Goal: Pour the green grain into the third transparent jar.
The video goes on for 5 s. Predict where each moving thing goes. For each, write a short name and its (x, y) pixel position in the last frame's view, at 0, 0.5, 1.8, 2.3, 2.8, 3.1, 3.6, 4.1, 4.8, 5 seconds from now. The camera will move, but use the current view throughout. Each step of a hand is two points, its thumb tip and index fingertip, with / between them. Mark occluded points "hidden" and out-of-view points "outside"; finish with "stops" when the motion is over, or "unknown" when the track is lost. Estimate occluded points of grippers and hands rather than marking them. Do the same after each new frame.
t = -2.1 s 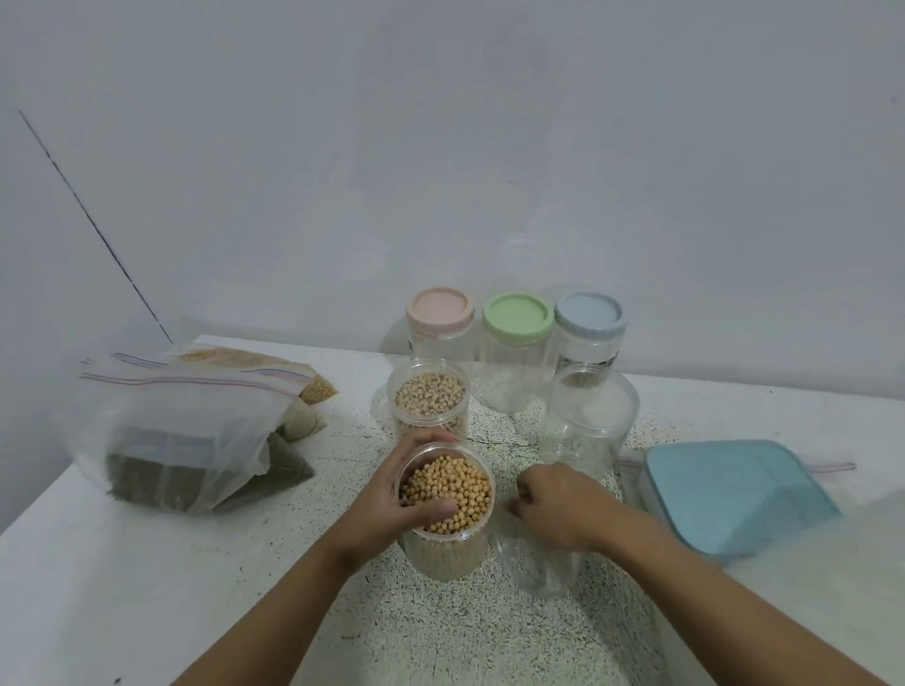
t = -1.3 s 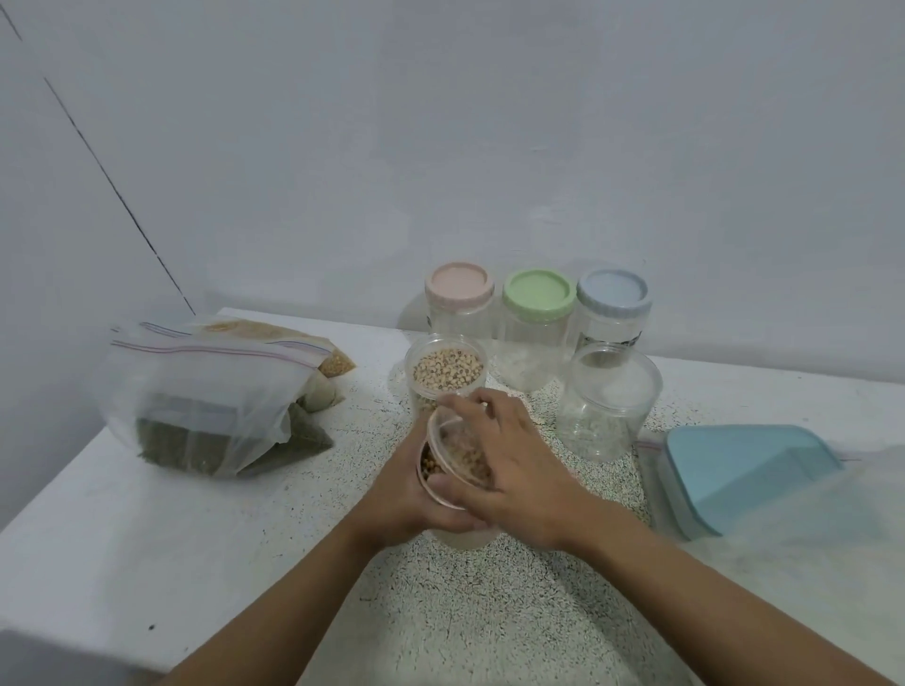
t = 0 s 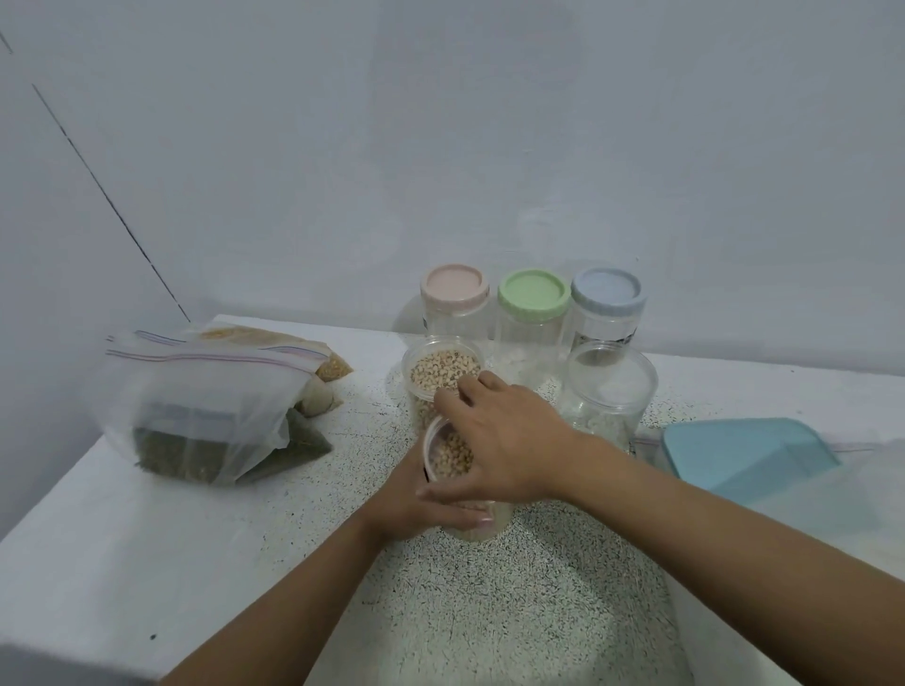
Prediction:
clear jar of yellow beans: (468, 481) (471, 481) (473, 483) (474, 483) (473, 480) (473, 483) (474, 478) (490, 474) (520, 418) (522, 407)
clear round lid: (465, 453) (469, 452) (470, 456) (471, 458) (471, 458) (472, 455) (473, 455) (492, 450) (524, 390) (525, 381)
left hand: (476, 518)/(470, 431) (484, 520)/(475, 432) (488, 516)/(476, 423) (485, 518)/(474, 427) (479, 517)/(475, 434) (485, 515)/(479, 425) (485, 515)/(480, 417) (482, 521)/(479, 437) (506, 414)/(515, 417) (516, 400)/(527, 416)
right hand: (419, 492)/(437, 407) (420, 490)/(445, 411) (422, 482)/(434, 411) (442, 501)/(427, 424) (472, 512)/(416, 448) (414, 476)/(447, 406) (444, 502)/(431, 414) (475, 511)/(505, 424) (544, 411)/(532, 425) (554, 394)/(530, 411)

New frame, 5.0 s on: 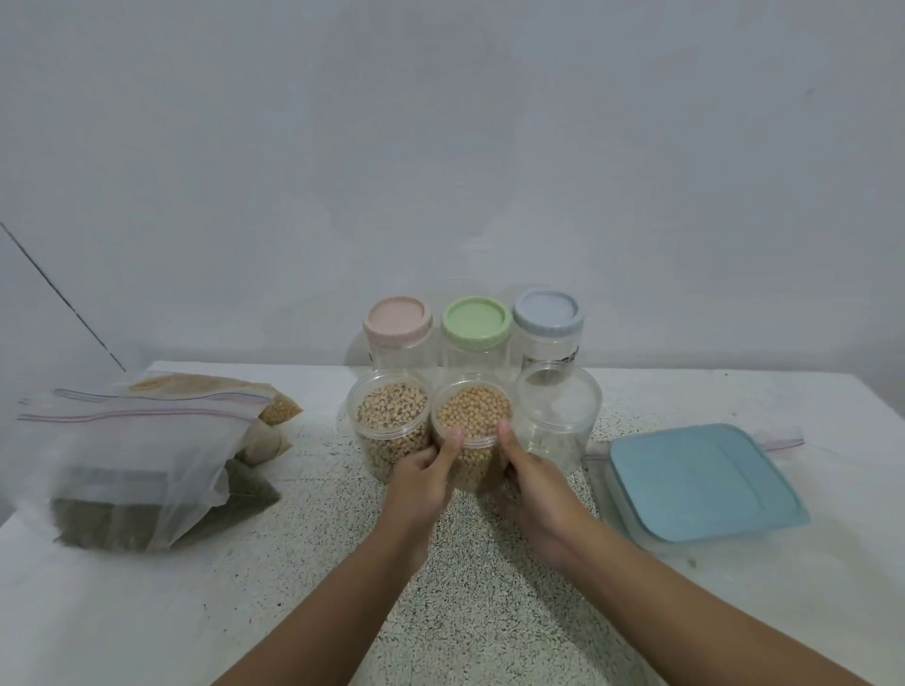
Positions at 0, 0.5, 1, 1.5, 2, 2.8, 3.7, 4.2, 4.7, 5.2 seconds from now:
clear jar for green grain: (554, 414) (554, 414) (554, 418) (570, 414) (454, 465) (337, 536) (356, 533) stops
clear round lid: (557, 393) (557, 393) (560, 390) (573, 380) (444, 402) (337, 509) (343, 504) (346, 504) (345, 508) (341, 510)
left hand: (461, 431)/(475, 445) (457, 434)/(462, 456) (528, 390)/(524, 371) (546, 363)/(542, 347) (401, 372)/(440, 372) (339, 577)/(345, 474) (379, 572)/(371, 486) (375, 590)/(360, 506) (385, 587)/(373, 494) (391, 582)/(385, 507)
right hand: (497, 422)/(478, 439) (493, 429)/(487, 440) (540, 411)/(567, 353) (551, 424)/(581, 341) (431, 447)/(454, 376) (330, 574)/(325, 445) (293, 546)/(305, 483) (299, 549)/(310, 486) (300, 559)/(298, 526) (299, 562)/(291, 546)

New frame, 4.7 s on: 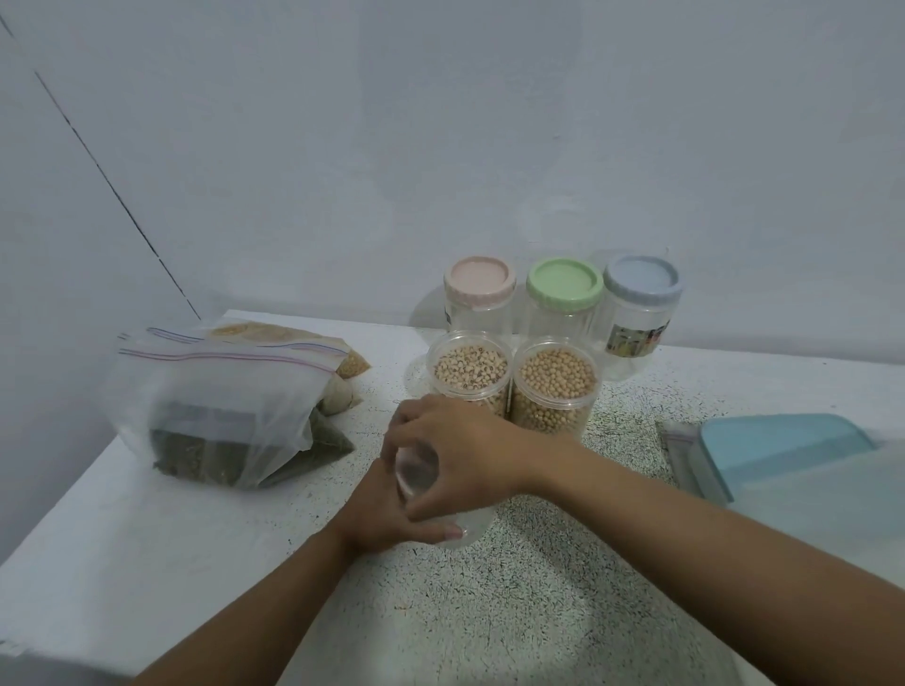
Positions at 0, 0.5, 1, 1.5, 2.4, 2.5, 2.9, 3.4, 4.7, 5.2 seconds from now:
clear jar for green grain: (445, 491) (446, 491) (445, 490) (441, 488) (465, 478) (471, 481) (496, 475) (499, 492) stops
clear round lid: (438, 461) (438, 463) (439, 463) (435, 459) (570, 502) (564, 509) (587, 519) (586, 509) stops
zip bag of green grain: (221, 417) (221, 417) (221, 417) (221, 417) (221, 417) (221, 417) (221, 417) (221, 417) (190, 419) (176, 404)
left hand: (471, 542)/(455, 452) (477, 538)/(469, 465) (455, 530)/(465, 465) (467, 527)/(456, 450) (486, 544)/(468, 447) (487, 550)/(477, 447) (513, 541)/(511, 436) (396, 447)/(399, 451) (186, 376)/(158, 379) (186, 347)/(155, 364)
right hand: (396, 506)/(389, 475) (397, 508)/(387, 492) (394, 498)/(381, 476) (417, 510)/(379, 450) (555, 476)/(538, 447) (556, 483)/(543, 452) (574, 480)/(555, 459) (484, 382)/(480, 386) (219, 370)/(219, 370) (225, 334)/(226, 336)

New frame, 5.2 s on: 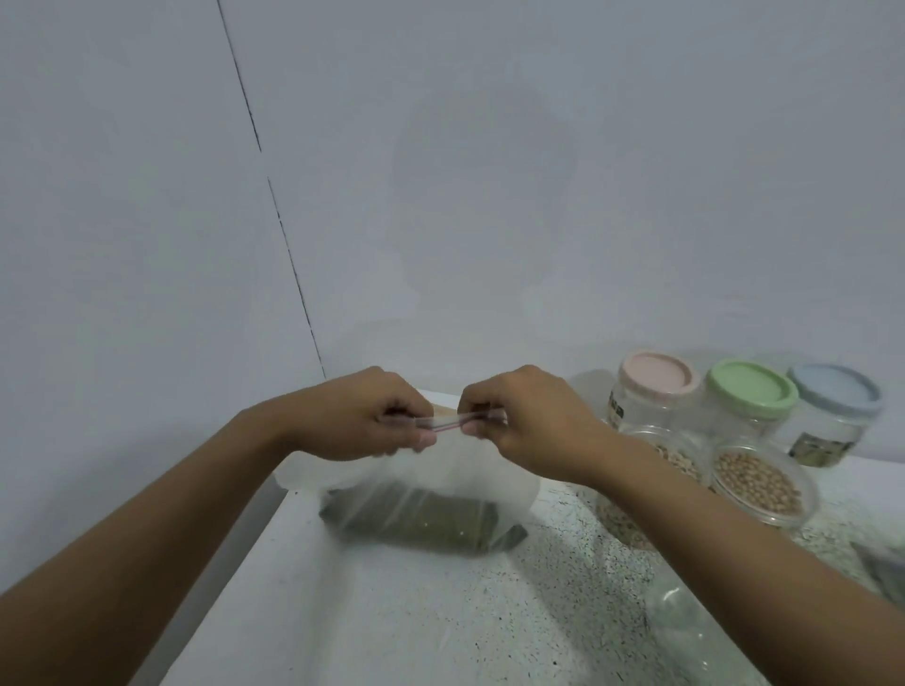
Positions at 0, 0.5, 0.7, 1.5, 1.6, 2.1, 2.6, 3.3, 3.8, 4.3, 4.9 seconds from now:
zip bag of green grain: (417, 488) (465, 540) (505, 550) (574, 588) (572, 585) (569, 583) (569, 585) (567, 559) (577, 577) (571, 560) (611, 517)
left hand: (434, 433)/(410, 448) (499, 414)/(485, 442) (532, 412)/(527, 443) (575, 469)/(575, 482) (579, 474)/(572, 485) (565, 473)/(570, 471) (564, 468)/(564, 482) (473, 446)/(462, 470) (528, 527)/(528, 535) (544, 447)/(573, 441) (540, 376)/(547, 391)
right hand: (463, 421)/(463, 423) (512, 395)/(510, 395) (540, 390)/(531, 376) (586, 485)/(582, 460) (578, 492)/(580, 461) (575, 478)/(573, 462) (561, 490)/(575, 480) (633, 467)/(599, 441) (546, 422)/(614, 452) (569, 418)/(620, 444) (585, 345)/(631, 390)

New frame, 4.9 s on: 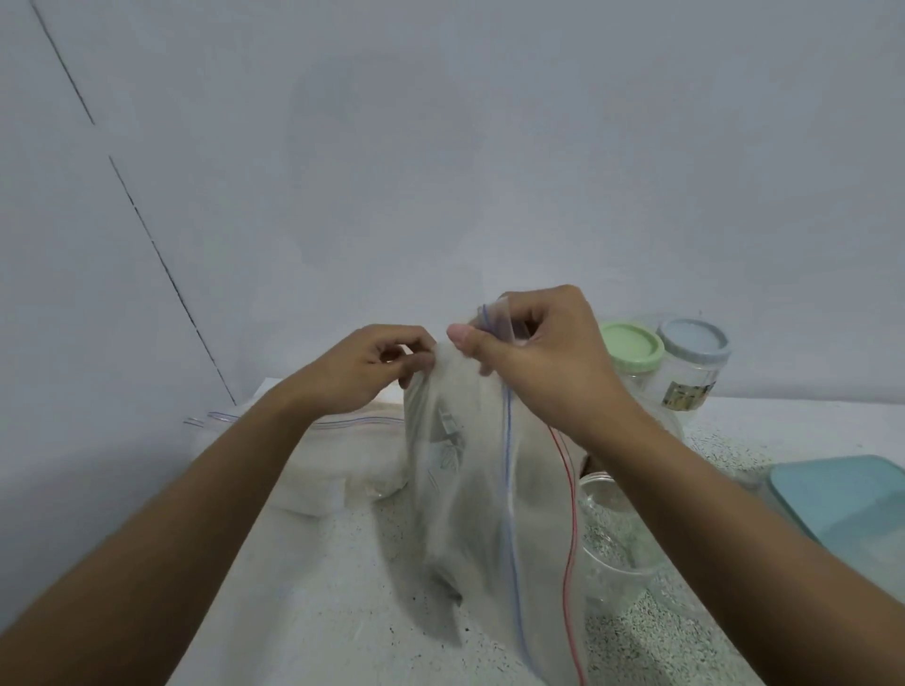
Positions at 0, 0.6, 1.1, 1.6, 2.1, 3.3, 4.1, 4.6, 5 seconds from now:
zip bag of green grain: (491, 488) (509, 484) (507, 491) (511, 495) (506, 494) (520, 356) (523, 368) (525, 379) (525, 381)
left hand: (428, 359)/(435, 372) (421, 398)/(421, 400) (402, 376)/(395, 381) (396, 388)/(416, 395) (400, 376)/(405, 383) (369, 201)/(384, 209) (368, 217)/(378, 226) (373, 225)/(386, 235) (375, 227)/(386, 232)
right hand: (453, 325)/(495, 364) (479, 356)/(491, 372) (499, 370)/(512, 388) (504, 369)/(517, 388) (507, 376)/(512, 390) (641, 214)/(633, 235) (672, 260)/(670, 266) (679, 277)/(674, 283) (683, 284)/(681, 289)

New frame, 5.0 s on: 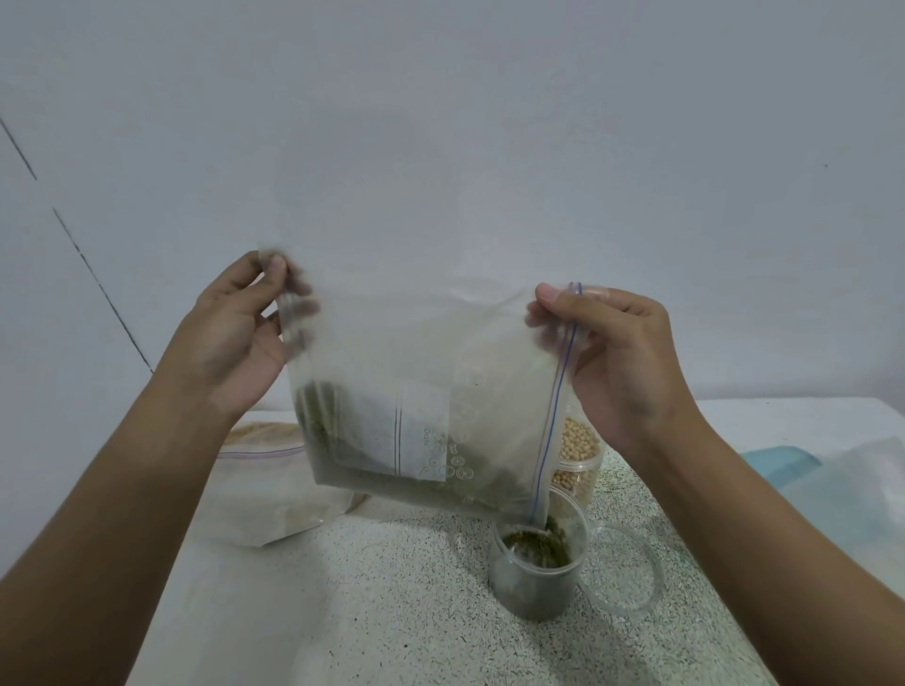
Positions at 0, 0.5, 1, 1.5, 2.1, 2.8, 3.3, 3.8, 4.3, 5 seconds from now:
zip bag of green grain: (423, 392) (428, 393) (428, 394) (430, 395) (437, 390) (436, 384) (438, 387) (431, 380) (440, 375) (446, 380)
left hand: (289, 262)/(294, 267) (291, 257)/(296, 264) (291, 255)/(299, 265) (294, 260)/(303, 270) (300, 256)/(307, 268) (292, 251)/(302, 264) (291, 242)/(306, 253) (287, 230)/(300, 242) (303, 223)/(313, 235) (308, 232)/(317, 239)
right hand: (543, 299)/(539, 303) (547, 299)/(543, 303) (550, 303)/(544, 312) (553, 305)/(548, 311) (563, 294)/(564, 297) (565, 287)/(569, 290) (579, 295)/(574, 299) (567, 293)/(572, 296) (574, 286)/(574, 293) (585, 293)/(579, 296)

